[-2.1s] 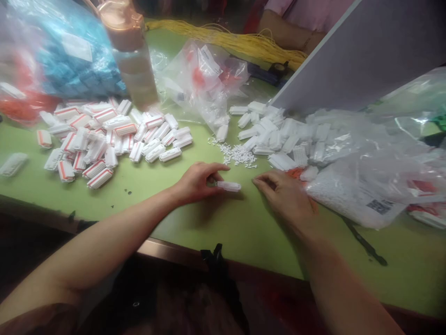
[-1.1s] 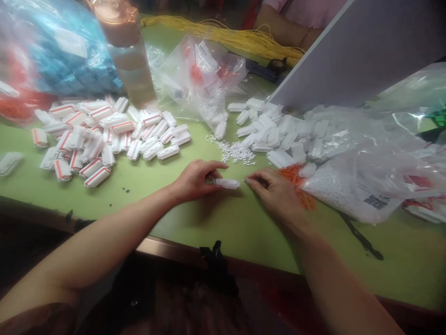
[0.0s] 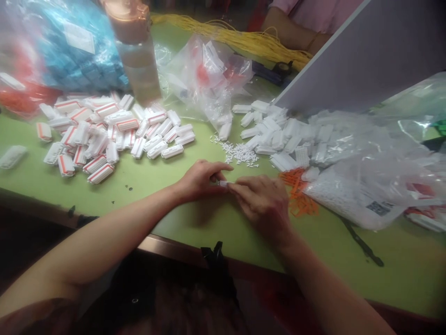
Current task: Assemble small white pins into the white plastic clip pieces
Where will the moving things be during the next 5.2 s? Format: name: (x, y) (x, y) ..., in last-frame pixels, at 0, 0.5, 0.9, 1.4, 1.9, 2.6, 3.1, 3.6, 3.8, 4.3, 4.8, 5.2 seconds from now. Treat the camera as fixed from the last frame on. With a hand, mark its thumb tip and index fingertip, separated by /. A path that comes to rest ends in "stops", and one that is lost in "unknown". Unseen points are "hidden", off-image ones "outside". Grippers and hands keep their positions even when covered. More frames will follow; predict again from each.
right hand: (234, 187)/(228, 186) (232, 182)/(231, 185) (232, 183)/(229, 183) (232, 184)/(229, 184) (256, 178)/(248, 173) (250, 184)/(251, 186) (244, 185)/(245, 187) (261, 176)/(256, 173) (261, 166)/(258, 165) (244, 183)/(246, 187) (241, 188)/(237, 187) (251, 195)/(241, 183)

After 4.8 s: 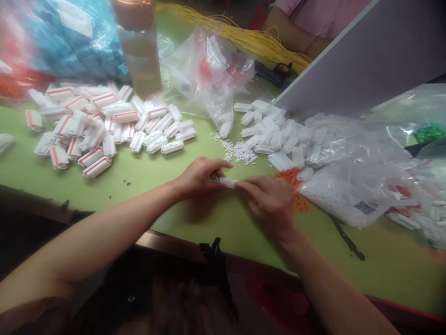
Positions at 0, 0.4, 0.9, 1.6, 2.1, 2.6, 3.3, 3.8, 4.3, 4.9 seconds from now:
white plastic clip piece: (229, 182) (230, 183) (228, 183) (224, 181) (228, 183) (200, 160) (162, 158) stops
white plastic clip piece: (226, 128) (226, 128) (226, 128) (226, 128) (226, 128) (226, 128) (226, 128) (224, 127) (256, 157) (224, 171)
left hand: (227, 186)/(230, 170) (227, 186)/(231, 170) (226, 186)/(230, 170) (227, 185)/(230, 170) (225, 187)/(229, 169) (197, 164)/(196, 161) (210, 191)/(201, 188) (227, 198)/(226, 197) (211, 159)/(210, 161) (231, 184)/(224, 166)
right hand: (240, 186)/(235, 184) (250, 192)/(240, 181) (241, 192)/(235, 183) (230, 191)/(224, 179) (241, 193)/(234, 182) (246, 178)/(239, 169) (245, 164)/(239, 157) (218, 134)/(224, 122) (247, 166)/(257, 145) (227, 185)/(229, 165)

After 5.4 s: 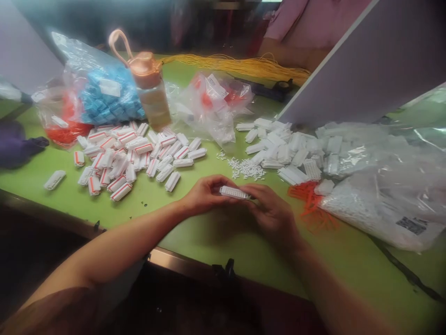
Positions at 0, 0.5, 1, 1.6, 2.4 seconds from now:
right hand: (243, 201)/(236, 190) (247, 204)/(246, 204) (235, 212)/(234, 202) (242, 200)/(237, 195) (266, 183)/(263, 186)

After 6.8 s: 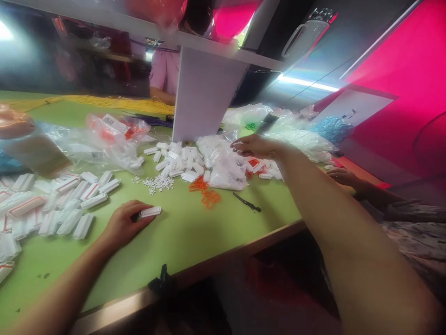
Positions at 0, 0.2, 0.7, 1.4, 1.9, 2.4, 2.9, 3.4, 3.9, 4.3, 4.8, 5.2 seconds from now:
right hand: (233, 147)/(229, 149) (195, 163)/(191, 165) (159, 195)/(154, 194) (156, 195)/(154, 191) (155, 199)/(153, 196) (156, 196)/(153, 193) (158, 194)/(157, 193) (162, 187)/(160, 190) (180, 198)/(183, 201) (175, 199)/(177, 201) (161, 212)/(164, 213) (161, 212)/(162, 213)

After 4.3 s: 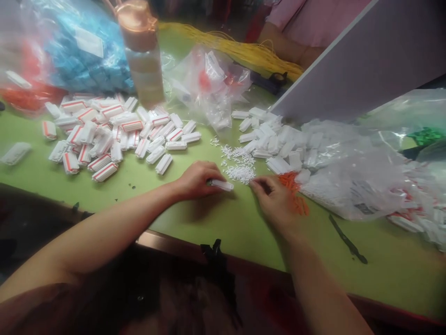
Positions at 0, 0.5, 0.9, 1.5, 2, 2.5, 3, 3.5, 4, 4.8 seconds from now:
left hand: (226, 190)/(226, 183) (227, 192)/(228, 186) (227, 192)/(227, 187) (227, 193)/(226, 187) (227, 199)/(224, 191) stops
right hand: (252, 181)/(251, 183) (237, 188)/(236, 190) (235, 187)/(235, 189) (233, 197)/(228, 192) (233, 182)/(233, 186) (231, 189)/(231, 191) (233, 190)/(229, 190) (234, 181)/(233, 184) (229, 188)/(229, 191) (224, 170)/(224, 172)

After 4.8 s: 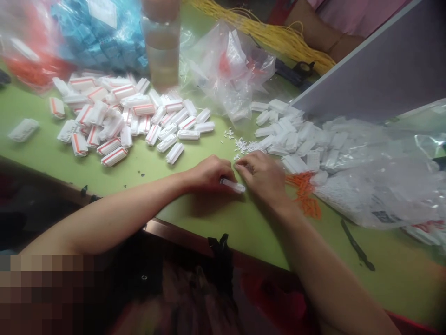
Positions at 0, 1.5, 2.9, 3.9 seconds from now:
left hand: (234, 193)/(232, 187) (234, 193)/(227, 185) (237, 192)/(225, 182) (235, 192)/(225, 182)
right hand: (236, 165)/(235, 166) (236, 159)/(234, 160) (245, 179)/(240, 180) (242, 164)/(240, 167)

